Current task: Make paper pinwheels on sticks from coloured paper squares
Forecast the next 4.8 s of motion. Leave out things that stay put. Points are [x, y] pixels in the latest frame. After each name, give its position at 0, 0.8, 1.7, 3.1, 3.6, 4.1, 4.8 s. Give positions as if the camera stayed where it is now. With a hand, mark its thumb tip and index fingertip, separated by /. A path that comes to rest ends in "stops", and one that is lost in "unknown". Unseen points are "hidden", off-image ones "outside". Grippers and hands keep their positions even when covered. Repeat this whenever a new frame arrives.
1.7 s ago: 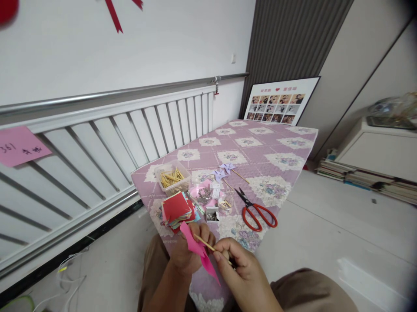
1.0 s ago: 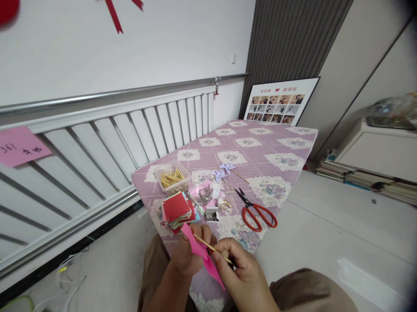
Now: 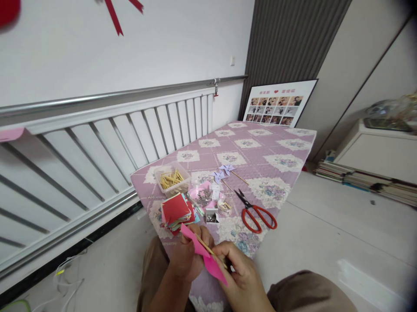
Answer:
pink paper pinwheel on a wooden stick: [203, 251] [205, 250] [204, 251] [208, 229] [208, 221] [211, 220] [234, 191]
left hand: [198, 238]/[196, 244] [199, 234]/[202, 238] [199, 238]/[198, 240] [206, 224]/[206, 228] [205, 222]/[204, 228] [204, 222]/[206, 227] [227, 242]/[231, 244]
right hand: [213, 256]/[213, 265] [211, 254]/[212, 261] [210, 256]/[214, 264] [213, 240]/[216, 248] [217, 240]/[219, 250] [220, 239]/[222, 249] [246, 208]/[247, 216]

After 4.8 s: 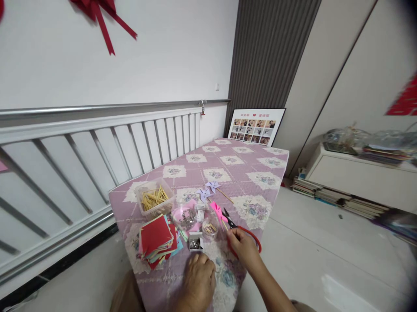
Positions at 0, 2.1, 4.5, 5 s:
pink paper pinwheel on a wooden stick: [218, 211] [221, 178] [218, 179] [218, 179]
right hand: [229, 230]/[230, 239] [228, 200]/[231, 197] [214, 239]/[219, 224] [213, 241]/[214, 225]

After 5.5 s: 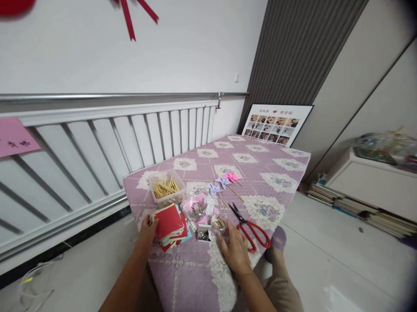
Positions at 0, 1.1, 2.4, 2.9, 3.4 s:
red paper square: [167, 220] [177, 220] [170, 215] [171, 217] [202, 270]
left hand: [157, 217]/[151, 213] [175, 211]/[177, 213] [168, 223]/[173, 220] [159, 223]/[166, 215] [189, 278]/[200, 271]
right hand: [222, 236]/[227, 220] [223, 234]/[228, 221] [222, 234]/[226, 223] [225, 233]/[228, 222] [227, 243]/[231, 233]

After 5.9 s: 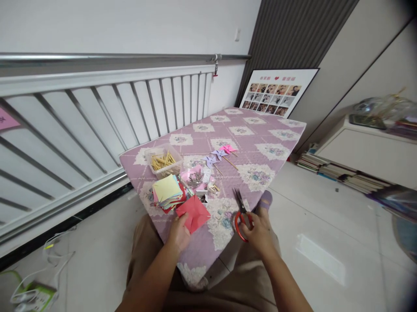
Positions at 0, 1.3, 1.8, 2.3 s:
red paper square: [194, 213] hidden [195, 201] hidden
red-handled scissors: [242, 214] [216, 263] stops
right hand: [242, 222]/[244, 214] [250, 189]/[245, 183] [253, 187]/[248, 181] [249, 189]/[245, 181]

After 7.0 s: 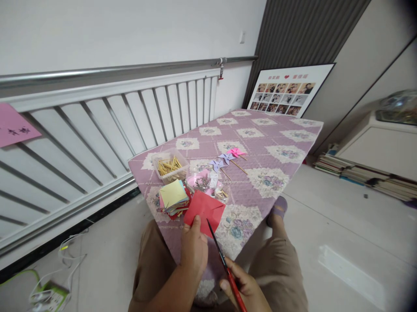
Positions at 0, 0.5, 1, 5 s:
red-handled scissors: [227, 269] [221, 277] [250, 237] [231, 270]
right hand: [220, 278]/[213, 257] [227, 308]/[213, 274] [240, 240]/[239, 221] [227, 278]/[227, 257]

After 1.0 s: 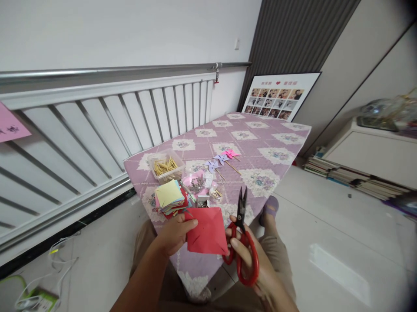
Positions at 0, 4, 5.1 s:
red-handled scissors: [241, 232] [224, 263] [223, 261]
right hand: [232, 235]/[232, 218] [220, 271]/[220, 252] [220, 272]/[215, 252]

